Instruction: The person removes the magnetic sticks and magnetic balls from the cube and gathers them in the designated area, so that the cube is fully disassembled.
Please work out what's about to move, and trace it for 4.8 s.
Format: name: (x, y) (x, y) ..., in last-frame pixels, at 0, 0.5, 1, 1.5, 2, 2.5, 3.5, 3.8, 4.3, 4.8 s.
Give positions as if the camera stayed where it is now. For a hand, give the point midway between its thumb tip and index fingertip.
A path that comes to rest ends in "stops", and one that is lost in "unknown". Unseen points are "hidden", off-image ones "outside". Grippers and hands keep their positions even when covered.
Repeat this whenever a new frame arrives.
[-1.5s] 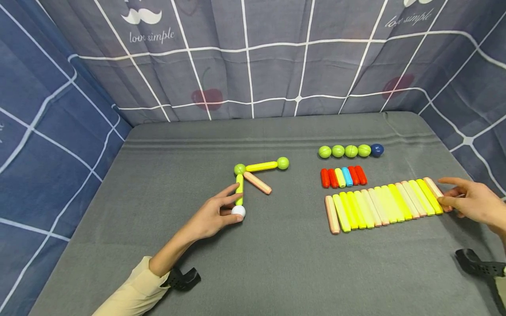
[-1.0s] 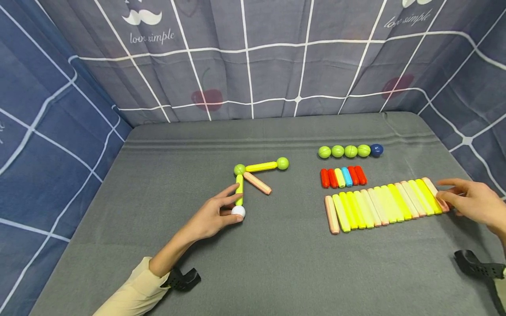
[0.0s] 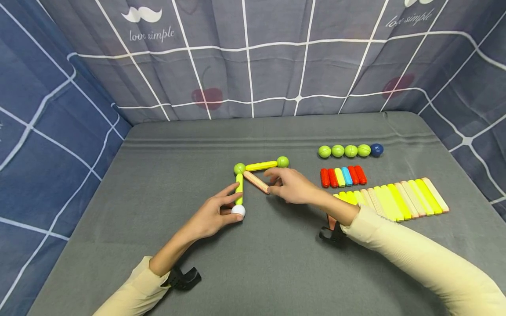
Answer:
long peach magnetic stick: (257, 182) (252, 184) (254, 185) (254, 184) (256, 186) (266, 192) (428, 182) (445, 189) (442, 193) (443, 194)
right hand: (264, 186) (249, 188) (251, 183) (250, 183) (251, 182) (262, 189) (431, 174) (459, 182) (453, 191) (443, 184)

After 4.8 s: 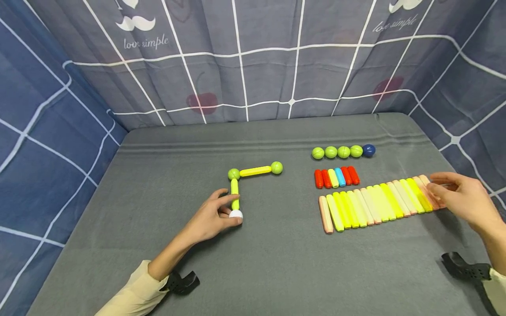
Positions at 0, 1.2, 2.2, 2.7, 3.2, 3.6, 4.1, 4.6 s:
white magnetic ball: (236, 216) (265, 232) (282, 223) (289, 213) (387, 146) (385, 149) (380, 150) (380, 150)
long pale lime magnetic stick: (235, 195) (251, 213) (258, 223) stops
long yellow magnetic stick: (255, 171) (254, 179) (233, 198) stops
green magnetic ball: (234, 175) (237, 194) (233, 222) stops
green magnetic ball: (277, 168) (270, 167) (233, 179) stops
left hand: (239, 211) (246, 203) (238, 227) stops
right hand: (433, 182) (277, 231) (277, 227) (285, 212) (387, 142) (388, 146) (384, 143) (316, 184)

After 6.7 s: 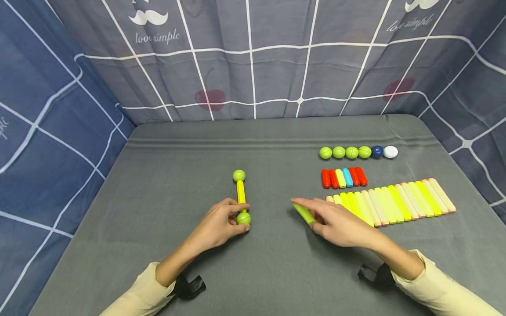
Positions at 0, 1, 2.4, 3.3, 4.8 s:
long pale lime magnetic stick: (306, 215) (327, 215) stops
long yellow magnetic stick: (241, 195) (241, 195) (251, 210) (269, 218) (268, 219)
green magnetic ball: (244, 219) (244, 219) (269, 227) (296, 221) (314, 153)
green magnetic ball: (239, 176) (239, 176) (235, 193) (244, 215) (243, 215)
right hand: (301, 215) (319, 216) (266, 234) (290, 228) (310, 151)

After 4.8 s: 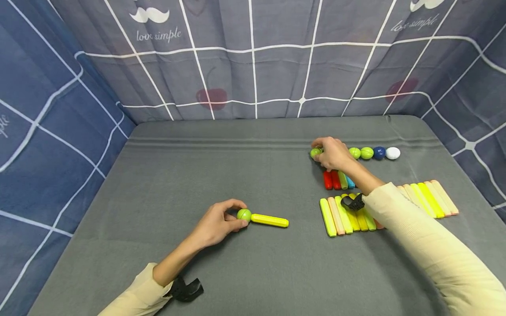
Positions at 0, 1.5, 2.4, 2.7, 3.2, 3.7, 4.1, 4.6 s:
long yellow magnetic stick: (270, 220) (293, 224) (321, 218) stops
green magnetic ball: (244, 216) (243, 216) (244, 217) (244, 217) (255, 205) (293, 150) (303, 152) (304, 152)
left hand: (246, 219) (243, 218) (245, 219) (245, 220) (255, 205) (293, 150) (302, 150) (305, 150)
right hand: (312, 151) (288, 226) (312, 225) (315, 222) stops

